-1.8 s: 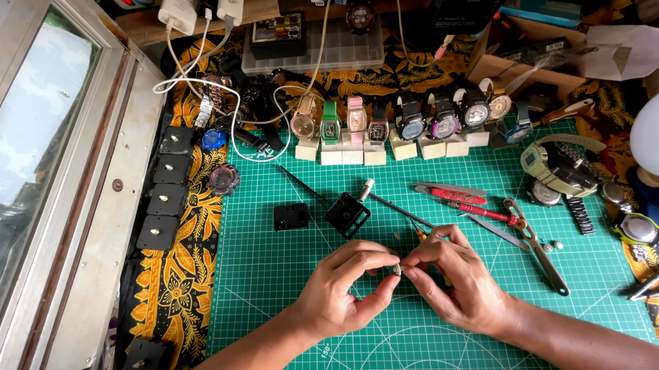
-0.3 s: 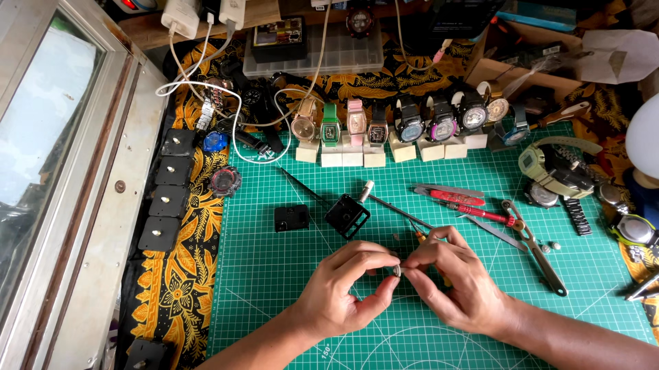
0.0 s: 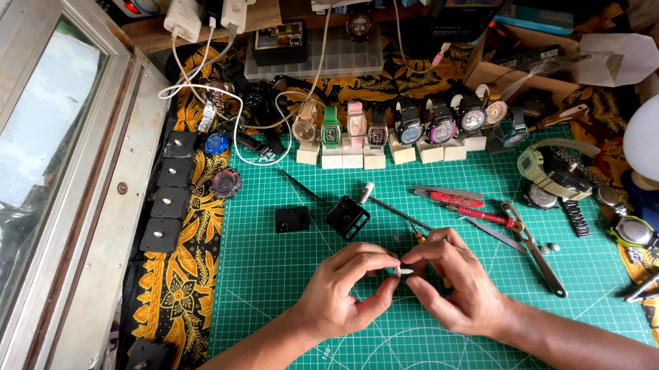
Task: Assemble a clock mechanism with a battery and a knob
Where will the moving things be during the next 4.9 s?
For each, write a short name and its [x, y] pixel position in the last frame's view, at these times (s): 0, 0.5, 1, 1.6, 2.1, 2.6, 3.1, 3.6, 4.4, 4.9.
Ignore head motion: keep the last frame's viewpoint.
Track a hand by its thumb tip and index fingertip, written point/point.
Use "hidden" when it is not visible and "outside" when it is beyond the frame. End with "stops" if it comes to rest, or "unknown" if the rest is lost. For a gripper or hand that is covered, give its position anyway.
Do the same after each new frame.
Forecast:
right hand: [413, 282]/[406, 263] [412, 280]/[407, 267] [411, 281]/[404, 264] [407, 278]/[406, 269] [408, 279]/[407, 270] [412, 276]/[409, 277] [412, 275]/[409, 277] [411, 275]/[408, 277] [409, 279]/[405, 269] [406, 279]/[403, 268]

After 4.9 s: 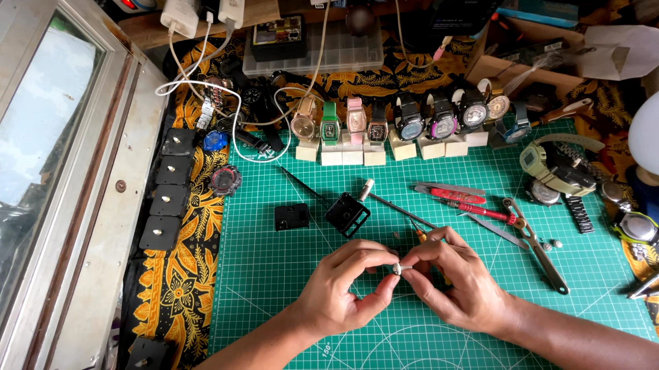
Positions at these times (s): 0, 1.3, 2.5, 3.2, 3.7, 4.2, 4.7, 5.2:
right hand: [406, 276]/[403, 265] [411, 274]/[410, 278] [414, 274]/[409, 276] [410, 274]/[406, 264] [414, 272]/[410, 274] [409, 275]/[407, 266] [411, 275]/[407, 268] [413, 276]/[407, 271]

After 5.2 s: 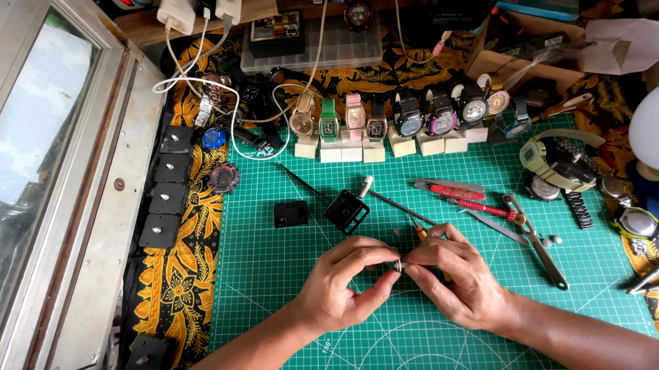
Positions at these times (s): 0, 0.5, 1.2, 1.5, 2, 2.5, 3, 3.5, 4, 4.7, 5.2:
right hand: [412, 272]/[406, 267] [417, 271]/[410, 268] [411, 273]/[408, 269] [412, 271]/[413, 279] [411, 273]/[408, 275] [410, 272]/[404, 266] stops

